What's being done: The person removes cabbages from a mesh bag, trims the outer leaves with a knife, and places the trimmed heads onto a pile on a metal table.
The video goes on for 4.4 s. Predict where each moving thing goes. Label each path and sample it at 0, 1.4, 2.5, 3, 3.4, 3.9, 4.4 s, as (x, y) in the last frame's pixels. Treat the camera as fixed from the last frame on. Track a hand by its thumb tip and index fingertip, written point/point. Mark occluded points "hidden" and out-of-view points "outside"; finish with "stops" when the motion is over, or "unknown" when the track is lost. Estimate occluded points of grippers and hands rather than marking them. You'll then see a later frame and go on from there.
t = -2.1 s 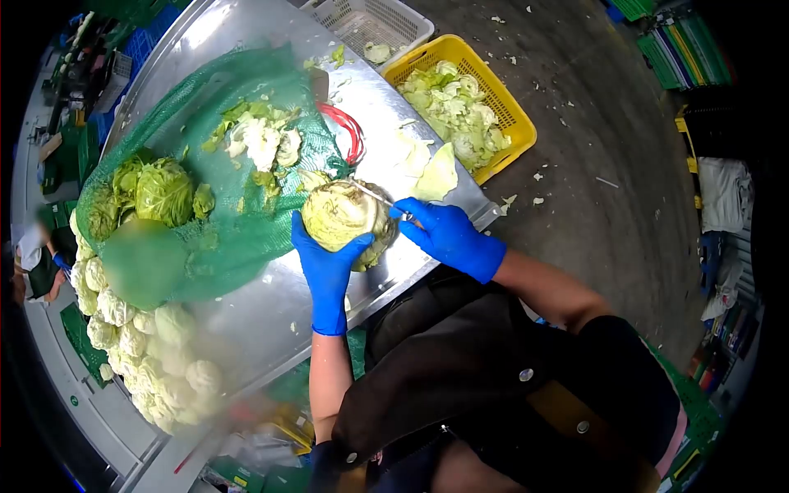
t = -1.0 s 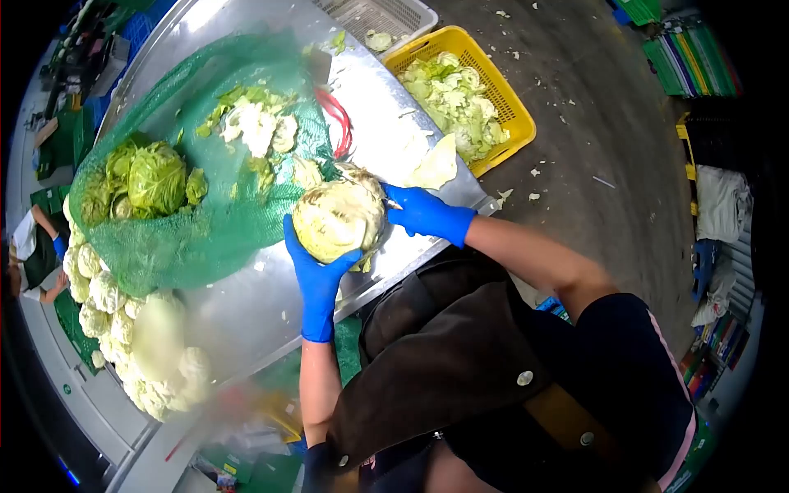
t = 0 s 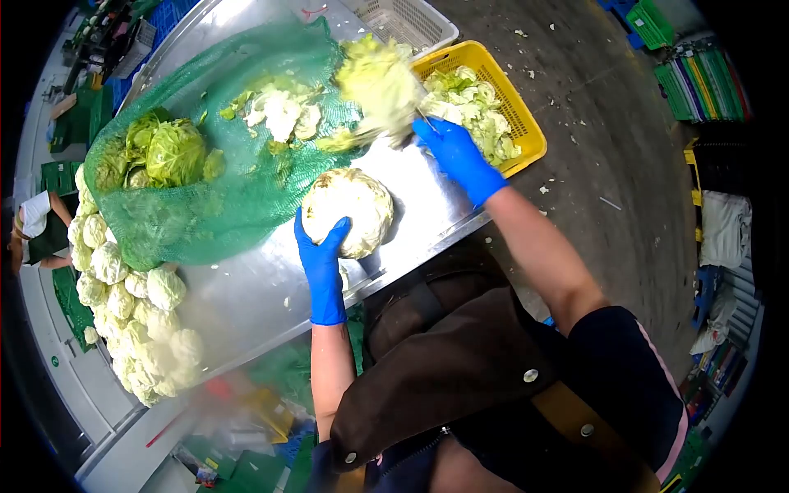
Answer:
pale cabbage head: (348, 213) (351, 203) (361, 202) (356, 200) (359, 195) (351, 209) (334, 196)
curved knife: (425, 121) (355, 175) hidden (360, 162) (351, 169) (340, 178) (329, 188)
left hand: (347, 221)/(309, 203) (358, 216)/(289, 191) (384, 237)/(314, 191) (388, 220)/(313, 195) (389, 211)/(314, 185) (361, 243)/(305, 188) (365, 213)/(297, 198)
right hand: (412, 142)/(412, 143) (370, 202)/(361, 150) (394, 146)/(407, 141) (374, 193)/(384, 162) (380, 168)/(393, 152) (364, 184)/(368, 138) (347, 198)/(353, 162)

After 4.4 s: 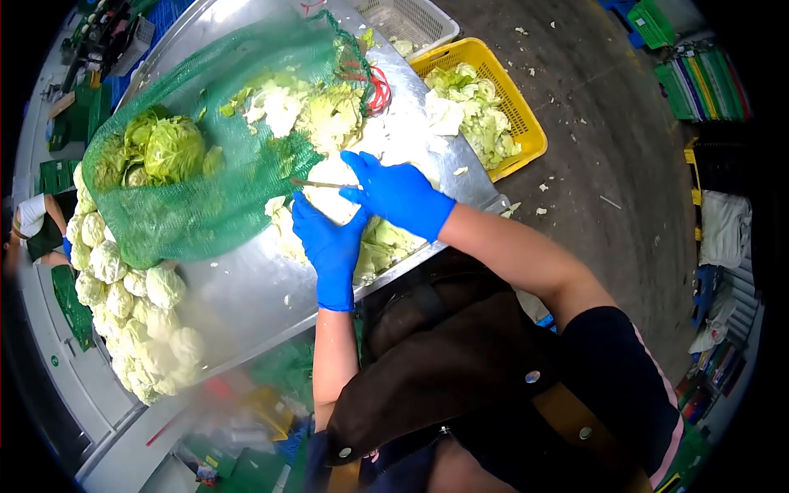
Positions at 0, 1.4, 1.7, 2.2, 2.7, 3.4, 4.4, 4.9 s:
pale cabbage head: (335, 194) (352, 169) (333, 181) (320, 170) (335, 203) (331, 179) (353, 206) (353, 207)
curved knife: (330, 185) (387, 136) (402, 150) (319, 164) (331, 180) (321, 160) (359, 160) (349, 165)
left hand: (366, 210)/(298, 195) (372, 193)/(310, 159) (346, 203)/(297, 165) (352, 183)/(298, 159) (342, 205)/(296, 185) (356, 184)/(307, 161) (298, 195)/(293, 196) (315, 193)/(311, 188)
right hand: (348, 196)/(354, 159) (384, 156)/(400, 159) (393, 161)/(405, 156) (338, 170)/(345, 136) (355, 188)/(352, 142) (343, 167)/(350, 137) (365, 196)/(386, 126) (357, 201)/(380, 129)

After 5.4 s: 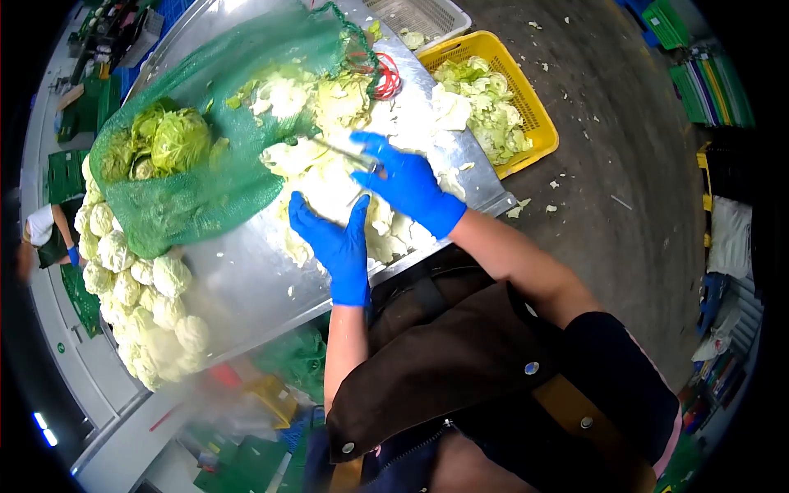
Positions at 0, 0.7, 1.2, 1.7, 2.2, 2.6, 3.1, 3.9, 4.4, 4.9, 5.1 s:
pale cabbage head: (333, 195) (322, 210) (315, 226) (305, 227) (307, 226) (312, 226) (319, 224) (335, 209) (354, 204) (328, 217) (328, 234)
curved knife: (349, 154) (343, 161) (316, 199) (297, 230) (293, 202) (307, 209) (331, 169) (323, 205) (344, 163) (334, 198) (381, 113)
left hand: (362, 204)/(297, 198) (336, 204)/(288, 211) (302, 219)/(293, 213) (270, 232)/(278, 209) (342, 230)/(302, 203) (352, 233)/(315, 203) (353, 233)/(328, 202) (337, 224)/(337, 192) (328, 213)/(342, 182) (281, 232)/(298, 201) (275, 266)/(286, 224)
right hand: (360, 175)/(368, 127) (348, 183)/(348, 167) (341, 226)/(339, 173) (325, 249)/(323, 188) (334, 219)/(319, 166) (348, 223)/(328, 168) (351, 195)/(339, 161) (365, 192)/(352, 169) (373, 189)/(357, 164) (370, 215)/(347, 170) (365, 137)/(369, 121)

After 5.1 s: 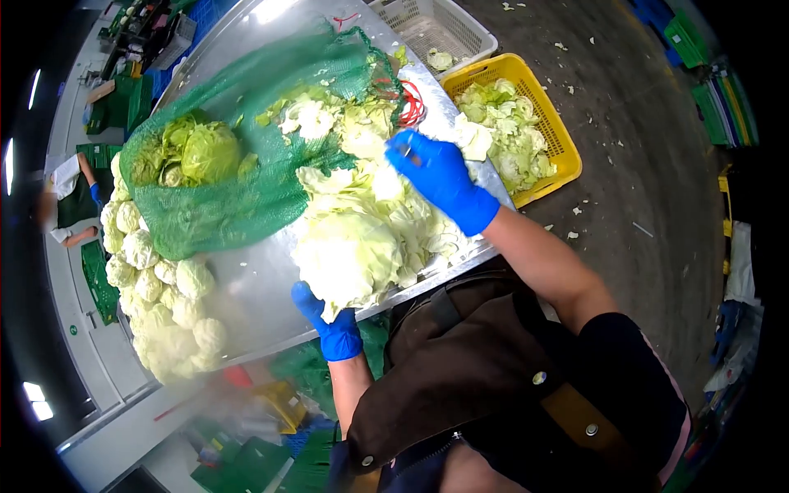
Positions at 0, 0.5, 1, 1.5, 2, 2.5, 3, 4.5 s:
pale cabbage head: (346, 258) (318, 279) (371, 242) (378, 204) (382, 192) (381, 234) (376, 233) (370, 244)
curved knife: (401, 147) (357, 166) (394, 211) (391, 157) (403, 152) (414, 148) (391, 222) (367, 208)
left hand: (295, 285)/(308, 245) (282, 317)/(287, 260) (403, 266)/(325, 245) (413, 220)/(339, 197) (418, 210)/(350, 182) (416, 259)/(342, 237) (404, 241)/(335, 227) (395, 246)/(342, 235)
right hand: (385, 170)/(390, 154) (367, 213)/(362, 194) (386, 245)/(374, 208) (402, 193)/(413, 146) (398, 183)/(407, 165) (422, 174)/(436, 161) (415, 225)/(438, 213) (371, 232)/(366, 210)

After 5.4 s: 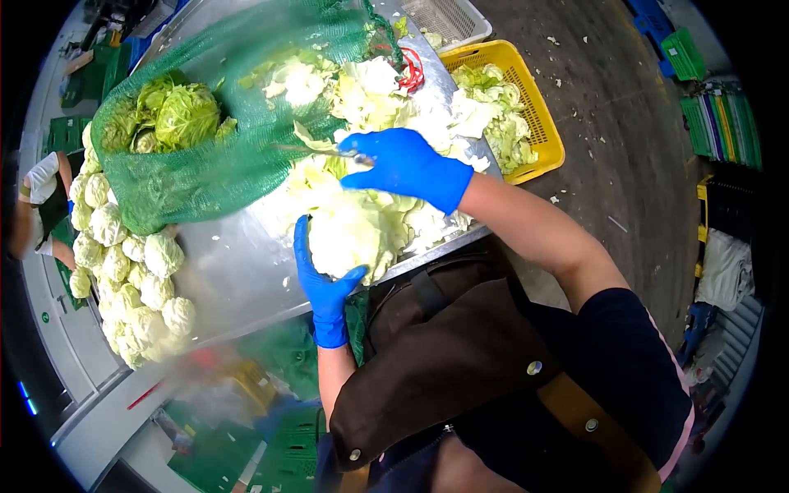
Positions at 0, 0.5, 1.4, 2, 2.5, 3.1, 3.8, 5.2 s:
pale cabbage head: (346, 240) (323, 238) (310, 218) (343, 200) (342, 195) (345, 198) (296, 246) (325, 262)
curved knife: (328, 153) (362, 125) (343, 145) (355, 217) (359, 214) (339, 151) (346, 133) (329, 163)
left hand: (367, 265)/(306, 221) (302, 257)/(300, 219) (272, 290)/(282, 229) (374, 217)/(305, 199) (366, 211)/(304, 192) (371, 213)/(312, 196) (322, 233)/(276, 220) (375, 242)/(341, 209)
right hand: (350, 186)/(351, 156) (375, 151)/(374, 115) (361, 214)/(335, 170) (382, 225)/(376, 176) (388, 220)/(375, 178) (354, 174)/(358, 149) (344, 162)/(337, 128) (364, 215)/(359, 203)

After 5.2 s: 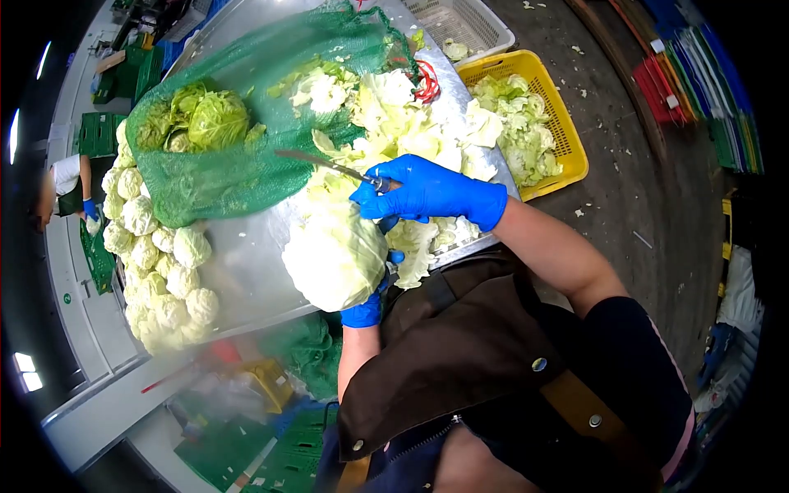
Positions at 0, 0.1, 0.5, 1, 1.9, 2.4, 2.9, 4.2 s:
pale cabbage head: (335, 258) (328, 255) (329, 263) (306, 267) (269, 269) (160, 279) (123, 299) hidden
curved knife: (337, 168) (346, 159) (331, 152) (428, 97) (316, 240) (317, 223) (271, 231) (391, 184)
heap of loose cabbage leaves: (404, 150) (404, 150) (404, 150) (404, 150) (404, 150) (404, 150) (404, 150) (368, 162)
left hand: (382, 242)/(354, 210) (370, 241)/(357, 214) (378, 250)/(345, 220) (365, 254)/(342, 228) (264, 273)/(280, 239) (155, 299)/(152, 276) (121, 317)/(120, 301) (355, 282)/(350, 250)
right hand: (366, 214)/(365, 204) (368, 205)/(367, 201) (347, 200)/(347, 197) (400, 134)/(400, 132) (313, 259)/(311, 222) (319, 253)/(327, 244) (273, 255)/(279, 246) (386, 199)/(391, 194)

